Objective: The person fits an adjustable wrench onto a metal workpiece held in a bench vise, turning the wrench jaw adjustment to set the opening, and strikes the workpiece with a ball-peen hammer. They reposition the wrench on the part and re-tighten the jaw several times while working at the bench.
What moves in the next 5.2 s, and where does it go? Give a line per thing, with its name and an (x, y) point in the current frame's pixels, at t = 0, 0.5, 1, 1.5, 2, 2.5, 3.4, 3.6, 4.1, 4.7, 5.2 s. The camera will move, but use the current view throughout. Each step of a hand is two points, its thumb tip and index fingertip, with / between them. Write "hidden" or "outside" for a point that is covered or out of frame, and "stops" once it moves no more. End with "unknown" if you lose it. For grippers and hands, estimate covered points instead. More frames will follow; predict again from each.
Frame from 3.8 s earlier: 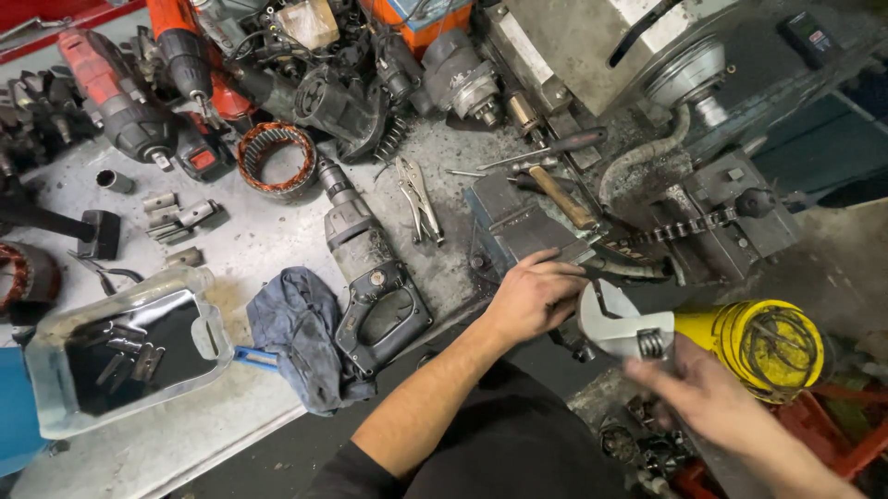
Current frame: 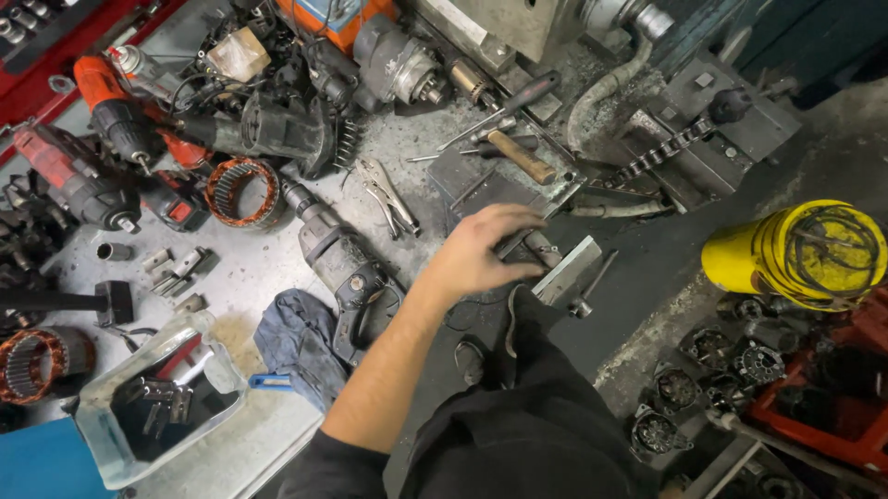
large silver adjustable wrench: hidden hidden hidden (733, 360) (642, 266) (654, 269) (655, 272) (654, 272) (737, 287) (666, 298) (671, 287)
small metal workpiece: (552, 251) (543, 256) (541, 257) hidden hidden hidden hidden hidden (570, 240) (565, 237) (561, 234)
left hand: (538, 268)/(542, 226) (537, 263)/(544, 233) (552, 274)/(548, 238) (561, 256)/(560, 237) (561, 252)/(560, 230) (560, 251)/(562, 227) (564, 250)/(565, 228) (562, 252)/(565, 229) (565, 254)/(569, 233) (563, 252)/(563, 230) (559, 249)/(559, 227)

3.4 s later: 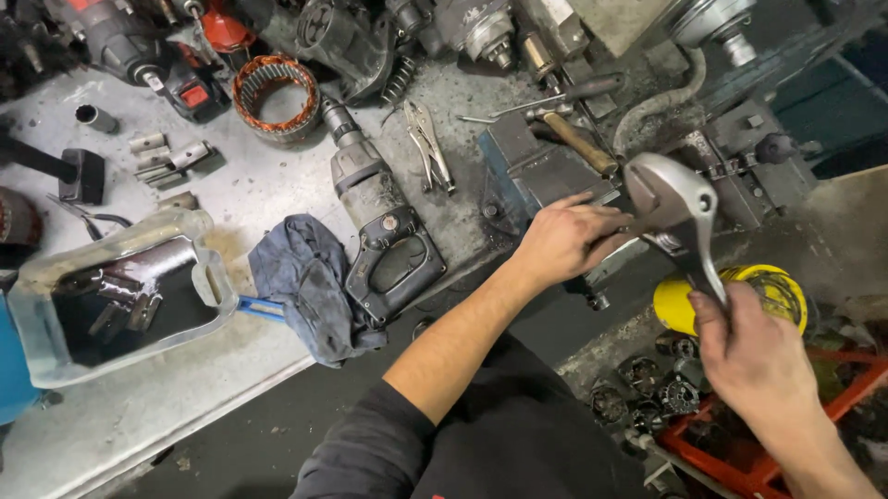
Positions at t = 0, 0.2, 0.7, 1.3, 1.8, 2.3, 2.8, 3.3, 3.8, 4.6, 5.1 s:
large silver adjustable wrench: (705, 277) (700, 278) (768, 305) (702, 304) (708, 296) (733, 285) (741, 292) (748, 310) (755, 300) (747, 294) (755, 280)
right hand: (696, 302)/(714, 302) (697, 300)/(718, 307) (747, 343)/(766, 309) (709, 303)/(688, 322) (718, 283)/(701, 316) (747, 287)/(735, 316) (750, 284)/(740, 314) (750, 306)/(745, 309) (760, 326)/(777, 270) (749, 317)/(761, 265) (760, 315)/(768, 254)

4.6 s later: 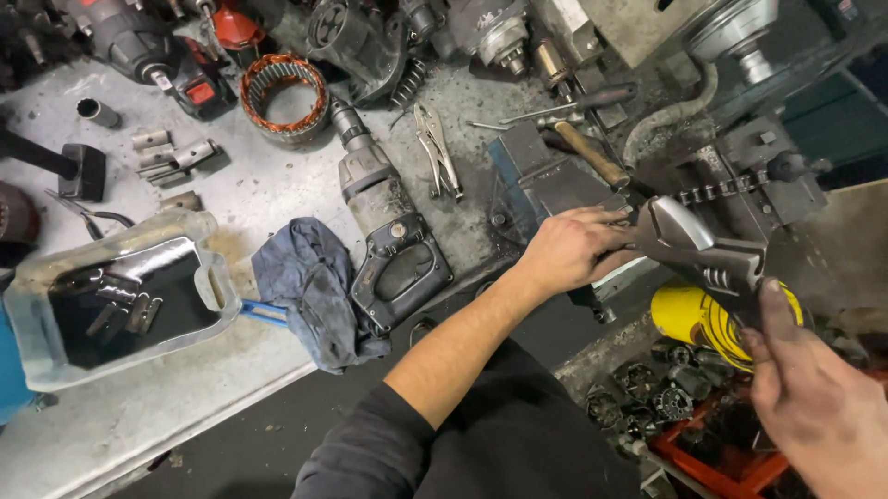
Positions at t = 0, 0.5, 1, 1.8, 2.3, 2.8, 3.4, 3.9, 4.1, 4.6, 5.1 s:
large silver adjustable wrench: (752, 312) (761, 299) (740, 305) (710, 418) (688, 402) (453, 356) (428, 438) (466, 415) (469, 428) (454, 424) (447, 426)
ball-peen hammer with wooden handle: (587, 151) (587, 151) (587, 151) (587, 151) (587, 151) (587, 151) (592, 139) (744, 302) (746, 296) (713, 288) (722, 302)
left hand: (630, 257)/(634, 234) (634, 257)/(635, 235) (632, 254)/(631, 235) (616, 268)/(625, 244) (611, 290)/(620, 234) (483, 352)/(486, 338) (460, 427)/(457, 409) (462, 419)/(472, 409) (463, 431)/(473, 417) (469, 436)/(463, 426) (465, 437)/(464, 426)
right hand: (753, 335)/(768, 284) (765, 334)/(776, 274) (757, 343)/(776, 275) (710, 428)/(735, 394) (687, 411)/(703, 367) (674, 285)/(677, 270) (598, 171)/(610, 182) (711, 353)/(748, 363) (717, 339)/(736, 355) (694, 342)/(726, 359) (702, 351)/(735, 362)

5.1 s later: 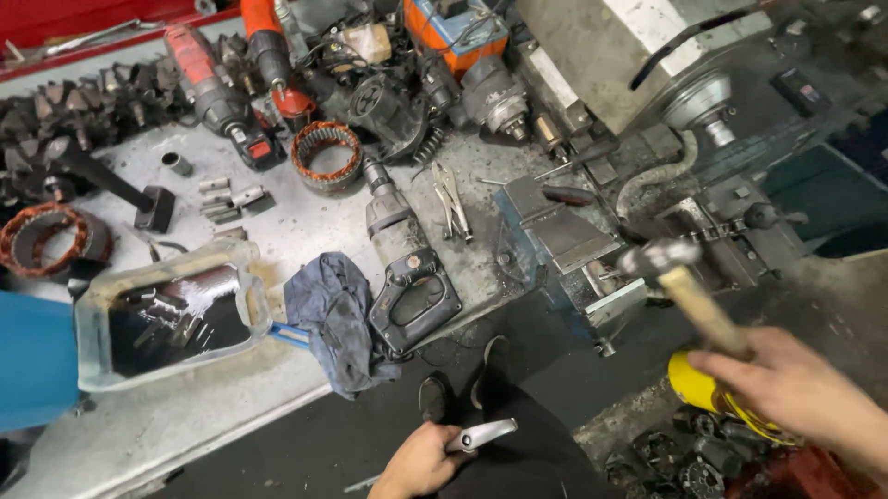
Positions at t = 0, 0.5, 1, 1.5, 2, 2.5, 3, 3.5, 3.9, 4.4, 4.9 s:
large silver adjustable wrench: (452, 444) (459, 443) (461, 438) (463, 436) (465, 435) (468, 432) (466, 428) (465, 439) (492, 416) (499, 406) (490, 406)
ball-peen hammer with wooden handle: (701, 308) (760, 279) (777, 265) (845, 277) (860, 259) (823, 257) (687, 225) (576, 171) (573, 177) (570, 185) (570, 185)
left hand: (471, 454)/(469, 445) (473, 456)/(471, 445) (474, 453)/(472, 442) (478, 450)/(476, 439) (479, 451)/(477, 440) (483, 448)/(483, 439) (478, 443)/(474, 434) (473, 451)/(472, 435) (500, 429)/(495, 420) (521, 411)/(515, 405) (504, 409)/(500, 398)
right hand: (691, 357)/(725, 371) (737, 339)/(751, 346) (745, 327)/(745, 328) (757, 325)/(757, 331) (769, 313)/(772, 313) (752, 312)/(765, 329) (676, 259)/(695, 262) (583, 189)/(596, 169) (600, 199)/(601, 177) (647, 293)/(637, 283) (650, 299)/(636, 281)

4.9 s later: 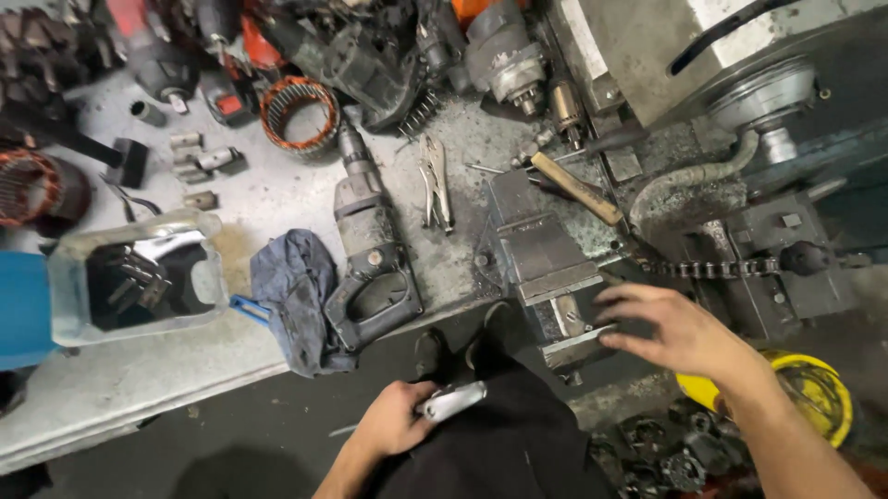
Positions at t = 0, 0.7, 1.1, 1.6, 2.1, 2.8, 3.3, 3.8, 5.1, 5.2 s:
large silver adjustable wrench: (423, 409) (580, 468) (576, 459) (583, 467) (599, 444) (618, 422) (619, 407) (631, 411) (663, 425) (670, 414)
left hand: (435, 416)/(436, 403) outside/(558, 411) (572, 417)/(583, 402) (570, 390)/(583, 365) (582, 384)/(581, 373) (596, 361)/(595, 354) (602, 353)/(601, 349) (609, 348)/(609, 347) (561, 326)/(583, 309) (561, 330)/(588, 305)
right hand: (608, 349)/(601, 323) (570, 460)/(567, 432) (581, 433)/(555, 455) (611, 425)/(560, 456) (586, 419)/(583, 415) (604, 402)/(595, 403) (608, 384)/(601, 397) (626, 382)/(613, 400) (649, 405)/(643, 407) (653, 399)/(648, 391)

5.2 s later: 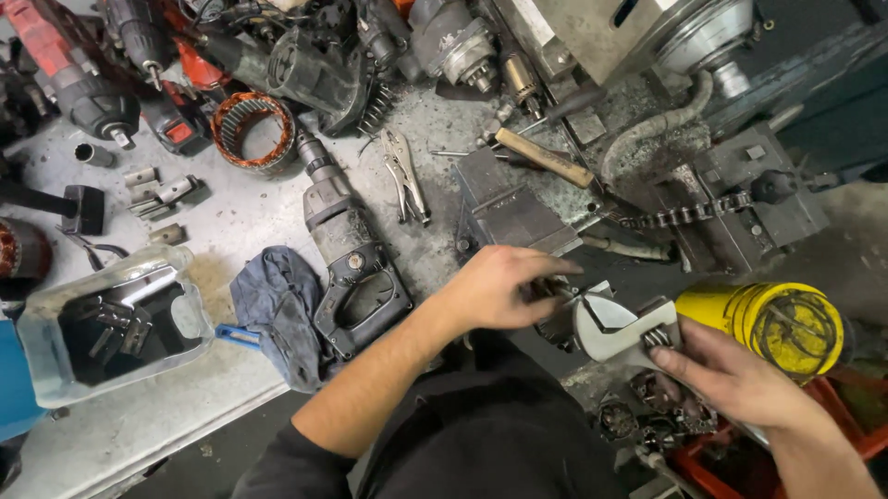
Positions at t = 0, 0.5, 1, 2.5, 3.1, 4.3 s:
large silver adjustable wrench: (677, 366) (677, 330) (681, 308) (671, 271) (674, 266) (664, 243)
left hand: (552, 308)/(573, 277) (581, 345)/(591, 275) (585, 337)/(590, 273) (576, 321)/(574, 258) (573, 316)/(571, 255) (590, 320)/(579, 245)
right hand: (658, 355)/(651, 348) (656, 313)/(656, 324) (662, 302)/(661, 304) (648, 278)/(678, 283) (658, 270)/(648, 264) (639, 248)/(628, 240)

